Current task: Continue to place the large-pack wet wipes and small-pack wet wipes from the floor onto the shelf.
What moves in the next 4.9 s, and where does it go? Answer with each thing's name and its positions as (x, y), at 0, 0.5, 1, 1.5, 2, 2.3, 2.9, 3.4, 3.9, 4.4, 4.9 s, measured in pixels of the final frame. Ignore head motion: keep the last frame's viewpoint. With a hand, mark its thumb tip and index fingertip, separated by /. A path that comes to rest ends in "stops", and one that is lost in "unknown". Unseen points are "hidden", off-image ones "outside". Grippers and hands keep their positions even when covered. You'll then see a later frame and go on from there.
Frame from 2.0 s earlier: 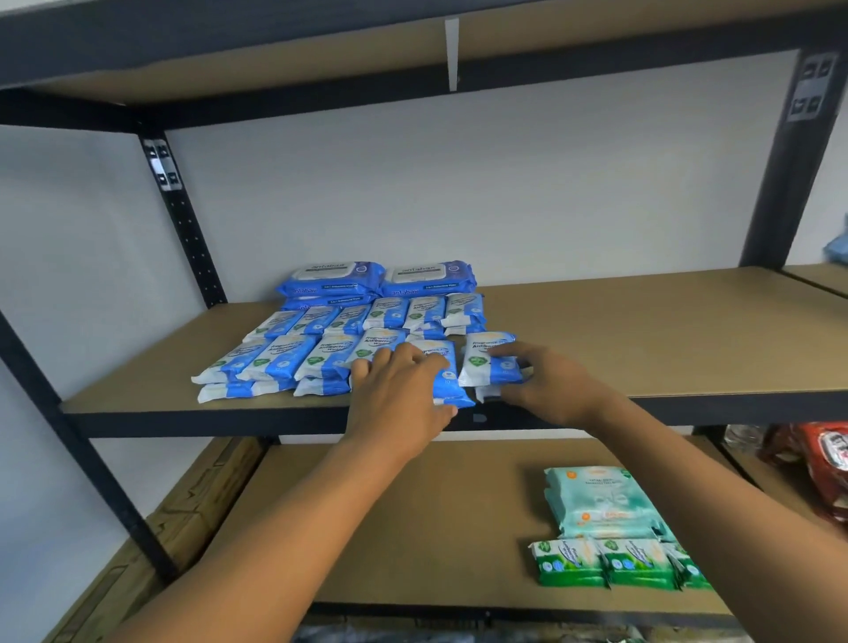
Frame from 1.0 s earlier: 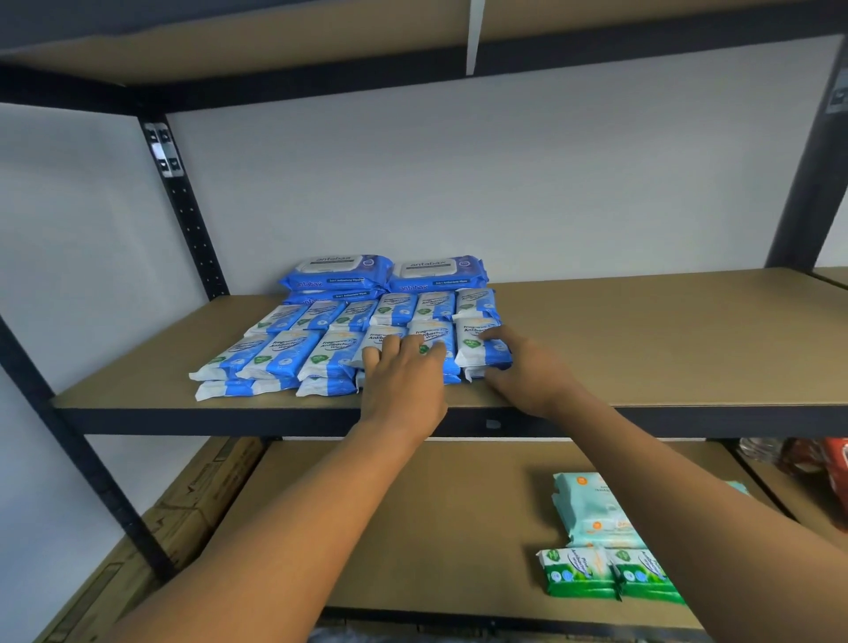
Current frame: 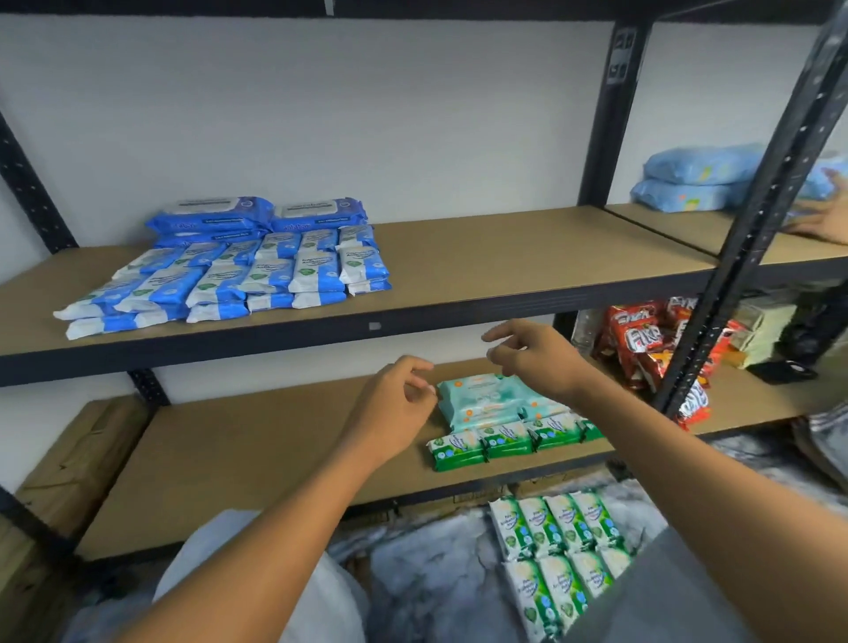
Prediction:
stack of three large teal wipe packs: (477, 400) (477, 400) (477, 400) (483, 395) (479, 398) (477, 398) (473, 391) (476, 394) (499, 396) (578, 376) (620, 269)
left hand: (432, 389)/(437, 368) (486, 403)/(485, 388) (480, 403)/(469, 394) (482, 400)/(458, 389) (467, 403)/(453, 391) (466, 405)/(452, 393) (465, 400)/(452, 389) (464, 399)/(451, 387) (484, 406)/(467, 388) (550, 381)/(528, 356) (584, 269)/(546, 237)
right hand: (493, 350)/(483, 340) (554, 376)/(547, 372) (538, 397)/(533, 391) (515, 386)/(522, 379) (507, 388)/(518, 385) (504, 387)/(513, 383) (500, 387)/(504, 386) (505, 389)/(508, 387) (535, 394)/(538, 390) (622, 373)/(627, 369) (703, 246)/(701, 248)

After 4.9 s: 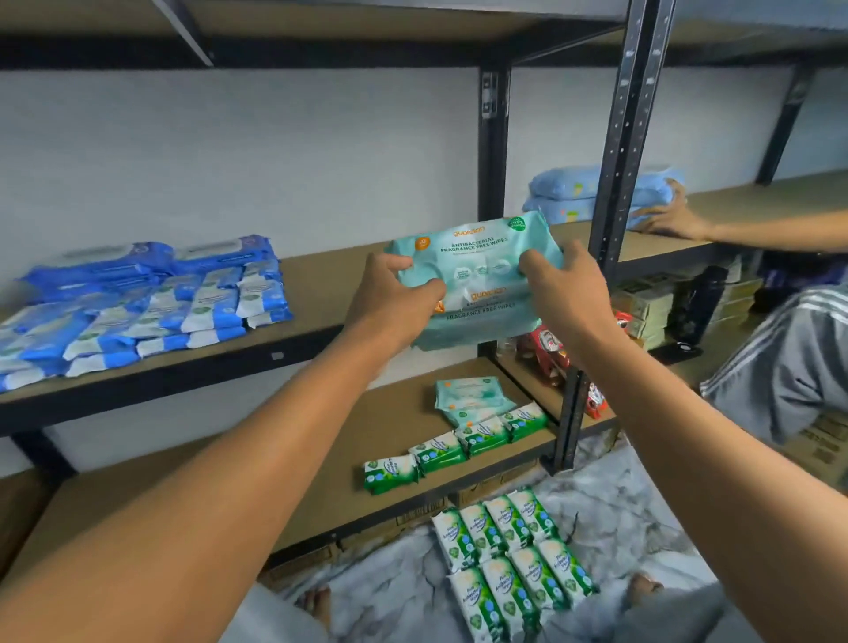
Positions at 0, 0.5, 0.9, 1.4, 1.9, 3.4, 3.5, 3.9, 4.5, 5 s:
stack of three large teal wipe packs: (474, 278) (387, 167) (379, 272) (356, 256) (347, 262) (380, 264) (381, 260) (361, 237) (352, 229) (352, 234)
left hand: (438, 280)/(409, 257) (352, 170)/(325, 147) (347, 264)/(333, 252) (339, 235)/(310, 241) (333, 243)/(304, 250) (355, 299)/(342, 248) (356, 290)/(344, 243) (345, 257)/(335, 223) (334, 261)/(314, 216) (411, 289)/(402, 270)
right hand: (528, 253)/(533, 254) (436, 149)/(439, 147) (410, 254)/(418, 258) (384, 228)/(389, 239) (369, 234)/(369, 239) (414, 287)/(415, 245) (412, 280)/(411, 240) (394, 254)/(390, 225) (382, 251)/(387, 207) (448, 273)/(449, 263)

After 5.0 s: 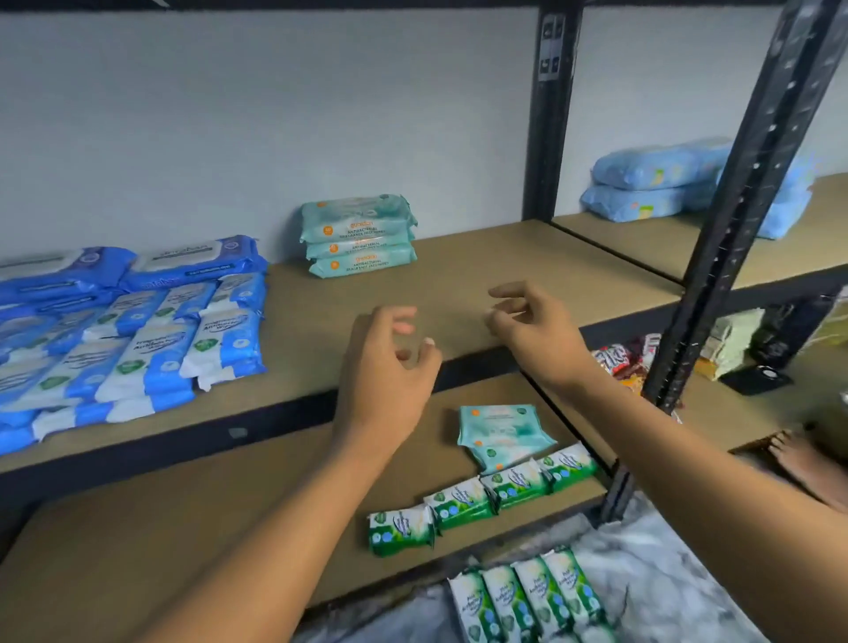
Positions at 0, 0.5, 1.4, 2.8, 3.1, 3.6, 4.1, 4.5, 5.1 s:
stack of two large teal wipe packs: (504, 435) (504, 435) (507, 432) (564, 431) (504, 322) (461, 297) (482, 260) (465, 236) (451, 228)
left hand: (430, 341)/(419, 313) (500, 453)/(489, 442) (486, 435)/(479, 448) (532, 416)/(504, 404) (469, 310)/(444, 294) (427, 326)/(415, 287) (461, 276)/(450, 249) (444, 252)/(437, 230) (428, 238)/(424, 222)
right hand: (486, 312)/(488, 293) (571, 428)/(574, 432) (528, 420)/(538, 414) (616, 391)/(619, 396) (561, 275)/(562, 283) (499, 310)/(499, 271) (527, 262)/(525, 233) (505, 242)/(500, 215) (490, 234)/(484, 210)

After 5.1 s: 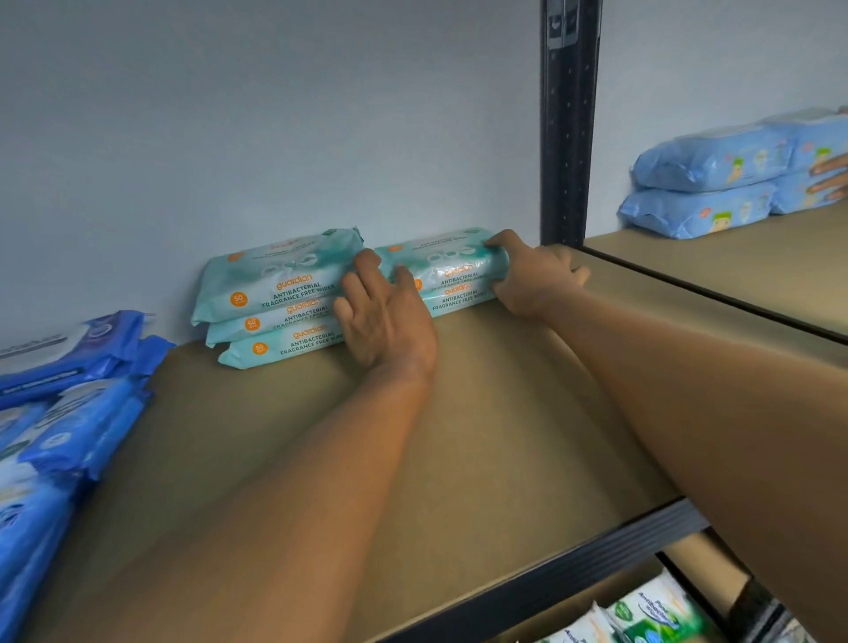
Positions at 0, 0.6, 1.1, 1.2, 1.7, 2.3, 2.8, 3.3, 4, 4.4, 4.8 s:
small green-white wipe packs: outside outside outside outside outside outside outside outside (279, 436) (312, 426) (284, 457)
small green-white wipe packs: outside outside outside outside outside outside outside outside (385, 446) (390, 448) (365, 447)
left hand: (407, 293)/(399, 268) (437, 328)/(410, 289) outside outside outside outside outside outside (218, 554)/(149, 484) (275, 562)/(208, 458) outside/(201, 494)
right hand: (501, 277)/(490, 241) (515, 300)/(510, 255) outside outside outside outside outside outside (407, 556)/(389, 466) (415, 532)/(378, 417) (357, 481)/(378, 440)

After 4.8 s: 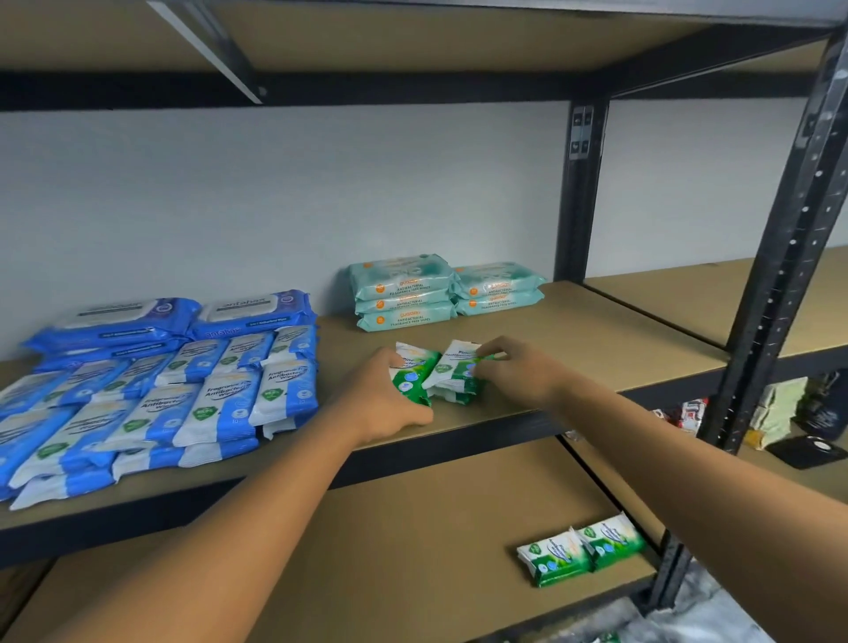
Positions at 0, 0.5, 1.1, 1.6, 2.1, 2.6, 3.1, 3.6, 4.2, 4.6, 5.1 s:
small green-white wipe packs: (412, 371) (407, 373) (381, 341) (379, 333) stops
small green-white wipe packs: (456, 370) (457, 366) (421, 337) stops
small green-white wipe packs: (553, 557) (553, 557) (553, 557) (553, 557) (553, 557) (553, 557) (565, 552) (552, 561) (508, 557) (509, 563) (591, 518)
small green-white wipe packs: (610, 540) (610, 540) (610, 540) (610, 540) (610, 540) (610, 540) (610, 540) (614, 534) (602, 526) (602, 553) (695, 517)
left hand: (428, 414)/(407, 361) (412, 396)/(394, 364) (377, 352)/(374, 336) (372, 346)/(366, 331) (391, 365)/(378, 330) (527, 508)/(520, 486) (568, 575)/(558, 546) (551, 574)/(542, 546) (513, 584)/(499, 551) (517, 591)/(504, 557) (603, 588)/(577, 526)
right hand: (471, 365)/(474, 355) (453, 379)/(460, 346) (431, 348)/(425, 326) (434, 340)/(422, 315) (448, 351)/(439, 317) (603, 461)/(595, 450) (629, 564)/(633, 563) (592, 533)/(620, 545) (576, 541)/(615, 538) (576, 575)/(607, 563) (648, 558)/(702, 529)

